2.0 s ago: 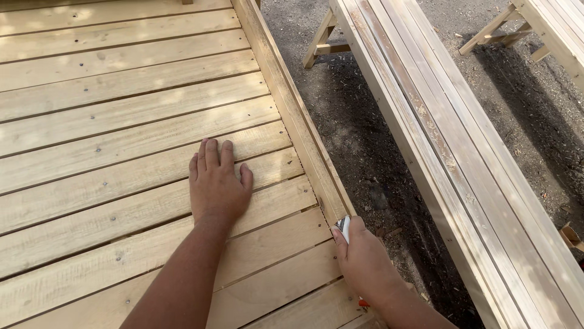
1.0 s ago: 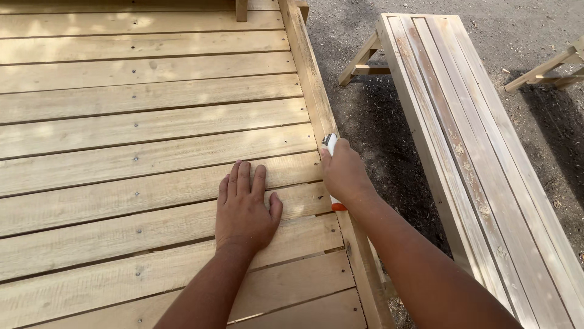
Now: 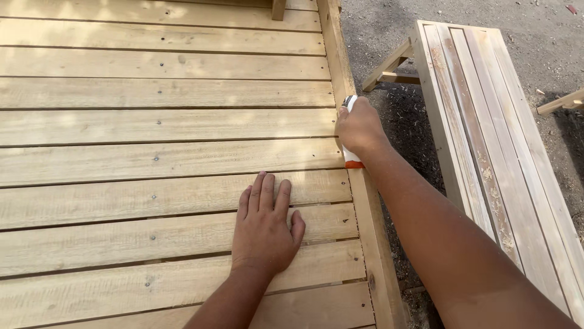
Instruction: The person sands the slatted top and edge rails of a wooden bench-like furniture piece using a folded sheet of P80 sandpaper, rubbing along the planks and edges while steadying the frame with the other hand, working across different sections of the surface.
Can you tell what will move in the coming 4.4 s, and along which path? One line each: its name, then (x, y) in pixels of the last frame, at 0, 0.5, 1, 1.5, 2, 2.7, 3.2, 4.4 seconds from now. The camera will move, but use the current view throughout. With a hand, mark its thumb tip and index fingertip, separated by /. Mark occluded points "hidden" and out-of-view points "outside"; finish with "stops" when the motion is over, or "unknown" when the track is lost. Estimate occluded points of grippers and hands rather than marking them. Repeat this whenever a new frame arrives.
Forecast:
orange and white sandpaper sheet: (349, 130) (355, 175) (380, 316) (349, 152) (343, 126) (369, 308) outside outside
left hand: (295, 212)/(282, 181) (292, 207)/(279, 174) (291, 200)/(278, 170) (293, 211)/(279, 178) (292, 209)/(277, 177) (297, 246)/(287, 204) outside/(366, 266) outside/(300, 320)
right hand: (341, 108)/(355, 111) (347, 157)/(361, 159) (372, 300)/(386, 305) (342, 132)/(355, 131) (337, 109)/(349, 105) (382, 274)/(391, 262) (403, 294)/(411, 295) outside

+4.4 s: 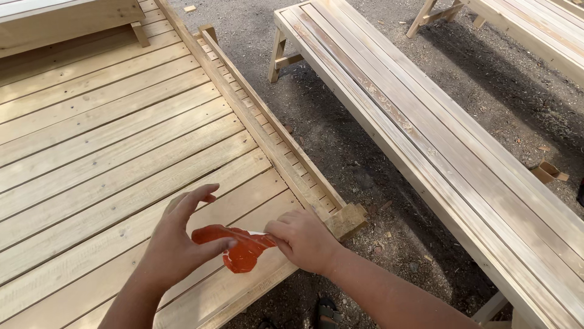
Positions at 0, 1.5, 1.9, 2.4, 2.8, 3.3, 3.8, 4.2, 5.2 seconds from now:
orange and white sandpaper sheet: (237, 245) (210, 135) (197, 115) (239, 180) (187, 99) (252, 205) (186, 98) (234, 173) (232, 167)
left hand: (238, 242)/(222, 191) (246, 136)/(228, 112) (229, 113)/(217, 95) (272, 185)/(262, 160) (222, 97)/(207, 77) (281, 209)/(275, 180) (220, 94)/(206, 76) (267, 186)/(259, 160) (267, 179)/(259, 153)
right hand: (270, 237)/(273, 234) (277, 173)/(284, 160) (275, 170)/(282, 157) (256, 139)/(265, 135) (258, 140)/(267, 137) (256, 137)/(265, 138) (258, 140)/(265, 145) (256, 136)/(264, 140) (259, 136)/(266, 139)

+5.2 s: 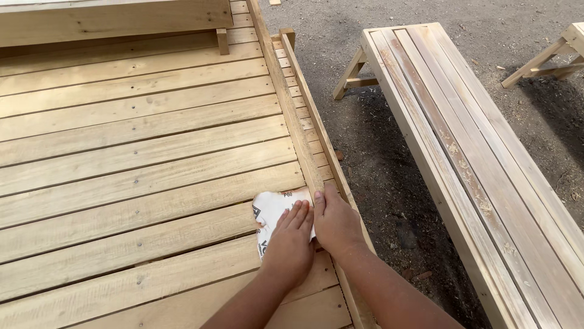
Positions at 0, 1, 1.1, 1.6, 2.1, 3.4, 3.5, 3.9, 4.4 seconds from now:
orange and white sandpaper sheet: (276, 215) (293, 172) (302, 178) (281, 108) (282, 99) (299, 158) (317, 212) (295, 147) (339, 276)
left hand: (311, 240)/(310, 208) (308, 174)/(318, 166) (319, 198)/(328, 186) (291, 109)/(292, 109) (289, 104)/(293, 106) (319, 165)/(305, 145) (340, 224)/(324, 199) (316, 153)/(306, 130) (376, 288)/(357, 245)
right hand: (318, 193)/(323, 194) (327, 195)/(326, 193) (331, 194)/(326, 188) (334, 200)/(340, 190) (337, 204)/(340, 195) (338, 192)/(332, 185) (357, 187)/(334, 186) (406, 273)/(383, 264) (403, 307)/(392, 280)

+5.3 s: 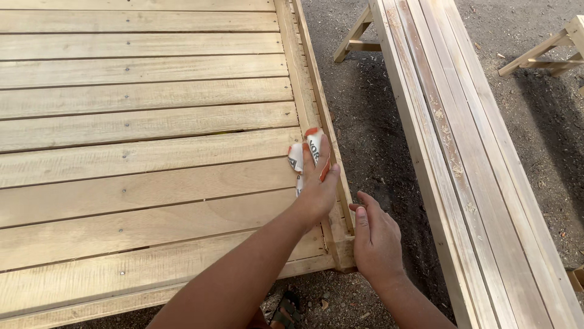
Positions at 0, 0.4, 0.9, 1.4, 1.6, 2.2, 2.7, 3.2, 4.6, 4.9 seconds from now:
orange and white sandpaper sheet: (308, 157) (307, 153) (299, 113) (301, 127) (288, 62) (291, 81) (317, 205) (286, 62) (249, 200) (260, 123)
left hand: (334, 166)/(323, 137) (334, 161)/(326, 134) (323, 123)/(317, 97) (325, 141)/(323, 114) (308, 72)/(310, 50) (312, 89)/(311, 67) (347, 225)/(341, 188) (305, 69)/(305, 48) (280, 230)/(284, 194) (291, 140)/(290, 109)
right hand: (361, 210)/(361, 195) (366, 206)/(362, 191) (366, 208)/(363, 192) (340, 196)/(331, 197) (332, 204)/(329, 203) (353, 197)/(348, 185) (367, 198)/(365, 185) (344, 206)/(350, 193) (326, 178)/(329, 169) (305, 159)/(316, 155)

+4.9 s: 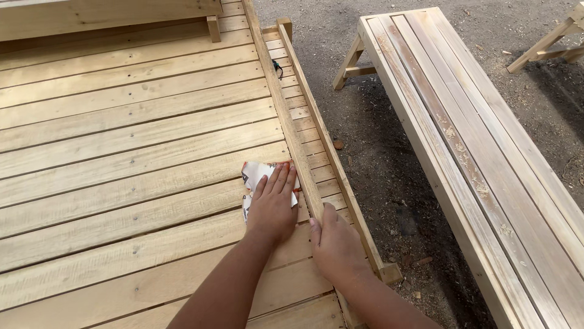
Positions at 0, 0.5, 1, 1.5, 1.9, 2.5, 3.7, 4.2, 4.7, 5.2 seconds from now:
orange and white sandpaper sheet: (265, 185) (247, 117) (266, 180) (248, 189) (225, 266) (265, 201) (279, 248) (272, 211) (249, 119) (268, 250)
left hand: (298, 196)/(292, 166) (282, 126)/(271, 96) (284, 208)/(287, 177) (285, 207)/(289, 184) (256, 281)/(253, 243) (291, 230)/(297, 193) (297, 273)/(313, 237) (293, 240)/(302, 204) (277, 126)/(273, 99) (283, 279)/(291, 253)
right hand: (313, 220)/(325, 211) (314, 227)/(327, 215) (312, 219)/(324, 213) (312, 220)/(327, 208) (313, 220)/(326, 211) (313, 221)/(326, 209) (312, 219)/(323, 212) (313, 219)/(325, 212) (315, 224)/(330, 210) (311, 210)/(323, 198)

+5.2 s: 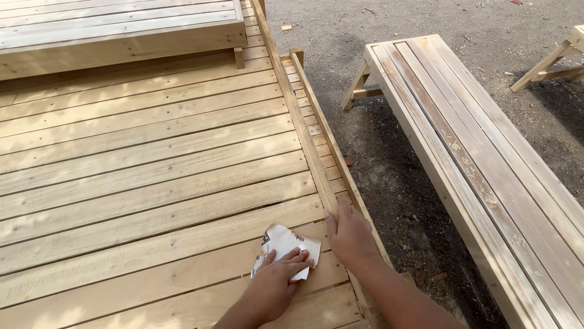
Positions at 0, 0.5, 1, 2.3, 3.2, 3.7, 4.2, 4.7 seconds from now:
orange and white sandpaper sheet: (287, 249) (271, 280) (317, 260) (302, 150) (286, 129) (276, 136) (270, 170) (262, 181)
left hand: (301, 274)/(308, 252) (254, 255)/(265, 258) (202, 197)/(199, 184) (219, 185)/(215, 163) (179, 176)/(173, 158) (183, 174)/(176, 157) stops
right hand: (326, 211)/(336, 201) (285, 277)/(284, 268) (285, 275)/(286, 244) (278, 157)/(284, 135) (257, 137)/(262, 117) (251, 143)/(253, 123) (248, 189)/(249, 164) (240, 201)/(238, 177)

